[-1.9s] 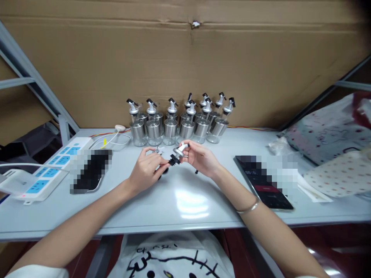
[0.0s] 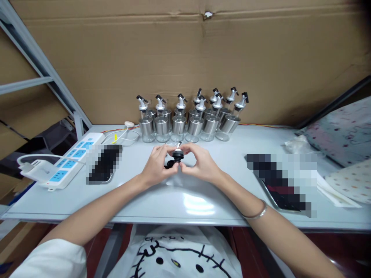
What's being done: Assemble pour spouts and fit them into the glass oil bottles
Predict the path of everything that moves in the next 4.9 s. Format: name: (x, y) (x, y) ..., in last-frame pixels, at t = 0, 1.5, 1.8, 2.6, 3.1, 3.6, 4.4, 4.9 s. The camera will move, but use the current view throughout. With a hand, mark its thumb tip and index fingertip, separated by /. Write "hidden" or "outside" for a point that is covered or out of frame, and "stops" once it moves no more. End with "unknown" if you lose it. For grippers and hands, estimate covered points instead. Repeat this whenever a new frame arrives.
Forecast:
left hand: (175, 162)/(177, 151) (178, 161)/(181, 154) (178, 161)/(184, 148) (176, 160)/(183, 149) (175, 164)/(175, 161) (176, 165)/(174, 164) (177, 157)/(179, 154) (180, 159)/(181, 152)
right hand: (182, 163)/(178, 152) (185, 162)/(185, 156) (186, 159)/(184, 151) (184, 161)/(184, 154) (183, 164)/(180, 156) (185, 165)/(178, 155) (190, 159)/(187, 156) (192, 144)/(191, 145)

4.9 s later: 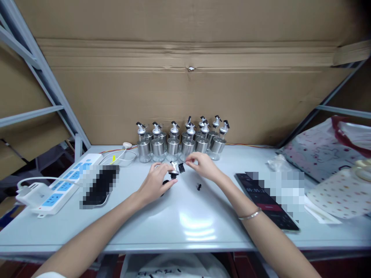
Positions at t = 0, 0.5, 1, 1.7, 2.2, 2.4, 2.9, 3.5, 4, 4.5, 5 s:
silver pour spout with black stopper: (173, 171) (177, 179) (176, 177) (173, 177) (173, 177) (172, 177) (176, 183) (175, 182) (176, 180) (175, 179) (177, 171)
black flip cap: hidden (190, 171) (189, 168) (178, 167) (178, 168) (178, 168) (180, 175) (179, 175) (180, 171) (179, 170) (183, 174)
left hand: (175, 179)/(175, 172) (177, 186)/(177, 183) (174, 183)/(178, 177) (171, 184)/(176, 162) (169, 183)/(177, 165) (169, 183)/(176, 167) (174, 189)/(180, 171) (172, 187)/(180, 169) (173, 186)/(180, 166) (171, 184)/(178, 169) (172, 173)/(173, 169)
right hand: (186, 164)/(184, 166) (191, 171)/(193, 174) (192, 170)/(192, 172) (179, 172)/(185, 171) (177, 178)/(184, 174) (177, 175)/(181, 174) (182, 182)/(176, 181) (180, 182)/(175, 181) (180, 179)/(177, 182) (180, 176)/(174, 177) (183, 167)/(182, 170)

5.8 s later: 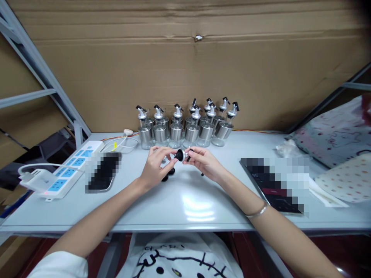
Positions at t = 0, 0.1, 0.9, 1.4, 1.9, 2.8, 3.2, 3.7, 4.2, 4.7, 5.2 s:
silver pour spout with black stopper: (182, 155) (182, 155) (185, 157) (185, 156) (184, 156) (195, 146) (198, 145) (198, 145) (202, 143) (209, 141) (201, 130)
black flip cap: (188, 158) (188, 158) (189, 148) (189, 147) (189, 147) (201, 139) (204, 138) (204, 137) (206, 135) (215, 135) (204, 120)
glass oil bottle with steel sleeve: hidden hidden hidden hidden hidden hidden (171, 118) (179, 78) (183, 141) (188, 162) (188, 159)
left hand: (176, 158)/(177, 154) (176, 158)/(176, 154) (183, 164)/(181, 161) (180, 163)/(181, 160) (175, 151)/(176, 144) (174, 113)/(179, 110) (174, 105)/(175, 106) (176, 29)/(175, 34) (188, 113)/(186, 115) (194, 145)/(191, 140) (198, 149)/(189, 132)
right hand: (188, 153)/(184, 153) (188, 153)/(184, 153) (187, 152)/(182, 154) (187, 151)/(182, 152) (187, 149)/(182, 151) (197, 141)/(194, 143) (201, 139)/(197, 141) (201, 139)/(197, 141) (204, 137)/(203, 140) (213, 133)/(209, 137) (204, 123)/(200, 127)

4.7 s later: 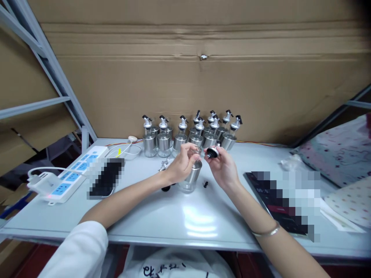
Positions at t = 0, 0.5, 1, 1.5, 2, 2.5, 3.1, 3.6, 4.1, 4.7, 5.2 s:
silver pour spout with black stopper: (212, 152) (205, 142) (199, 146) (199, 147) (197, 150) (199, 150) (204, 147) (182, 118) (183, 118) (184, 115) (184, 115)
black flip cap: (218, 147) (208, 133) (202, 137) (203, 139) (201, 140) (200, 142) (206, 140) (181, 110) (183, 113) stops
glass oil bottle with steel sleeve: (191, 173) (191, 170) (192, 171) (192, 172) (191, 172) (192, 174) (196, 171) (182, 144) (182, 140) hidden hidden
left hand: (197, 156)/(194, 150) (201, 160)/(192, 143) (201, 163)/(194, 141) (201, 163)/(196, 142) (201, 164)/(194, 146) (203, 165)/(196, 149) (204, 163)/(204, 150) (183, 134)/(182, 123) (182, 135)/(183, 126) (183, 135)/(182, 127) (178, 147)/(181, 138)
right hand: (216, 145)/(212, 148) (208, 136)/(204, 139) (199, 139)/(197, 144) (201, 140)/(198, 148) (201, 144)/(195, 149) (203, 145)/(199, 152) (215, 142)/(204, 142) (217, 140)/(204, 141) (213, 142)/(201, 143) (210, 143)/(199, 145) (195, 152)/(191, 155)

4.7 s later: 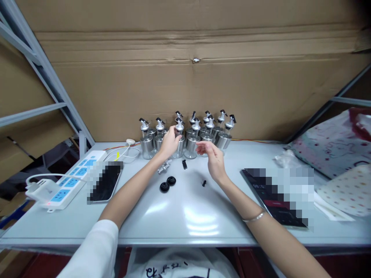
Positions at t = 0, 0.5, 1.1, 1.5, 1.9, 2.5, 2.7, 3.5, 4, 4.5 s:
silver pour spout body: (163, 168) (163, 168) (163, 167) (170, 165) (178, 174) (180, 177) stops
left hand: (180, 136)/(179, 129) (176, 148)/(178, 139) (163, 170)/(166, 162) (167, 169)/(172, 161) (174, 177)/(175, 169) (177, 180)/(182, 174) (176, 180)/(185, 177) (183, 187)/(183, 177) (180, 183)/(181, 179) (177, 185)/(180, 181)
right hand: (206, 143)/(196, 145) (192, 152)/(188, 156) (186, 159)/(183, 161) (180, 167)/(178, 162) (180, 179)/(179, 176) (181, 183)/(178, 182) (182, 184)/(180, 184) (181, 171)/(186, 175) (181, 173)/(185, 177) (207, 187)/(197, 182)

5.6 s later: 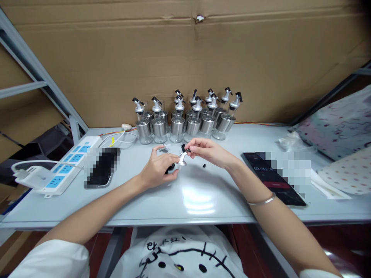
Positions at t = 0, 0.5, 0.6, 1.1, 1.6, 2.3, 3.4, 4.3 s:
silver pour spout body: (182, 159) (182, 158) (182, 157) (181, 156) (182, 158) (182, 159) (188, 164) (183, 147)
black ribbed rubber stopper: (171, 166) (171, 166) (171, 166) (171, 166) (171, 166) (171, 166) (171, 164) (174, 152)
left hand: (177, 167)/(180, 163) (176, 166)/(180, 161) (176, 165)/(180, 160) (175, 164)/(178, 158) (177, 166)/(180, 160) (177, 167)/(181, 161) (172, 165)/(170, 164) (172, 151)/(168, 155)
right hand: (189, 148)/(186, 149) (188, 147)/(187, 150) (188, 147)/(187, 150) (187, 149)/(178, 147) (188, 153)/(180, 152) (188, 154)/(181, 153) (189, 169)/(189, 166) (185, 150)/(188, 146)

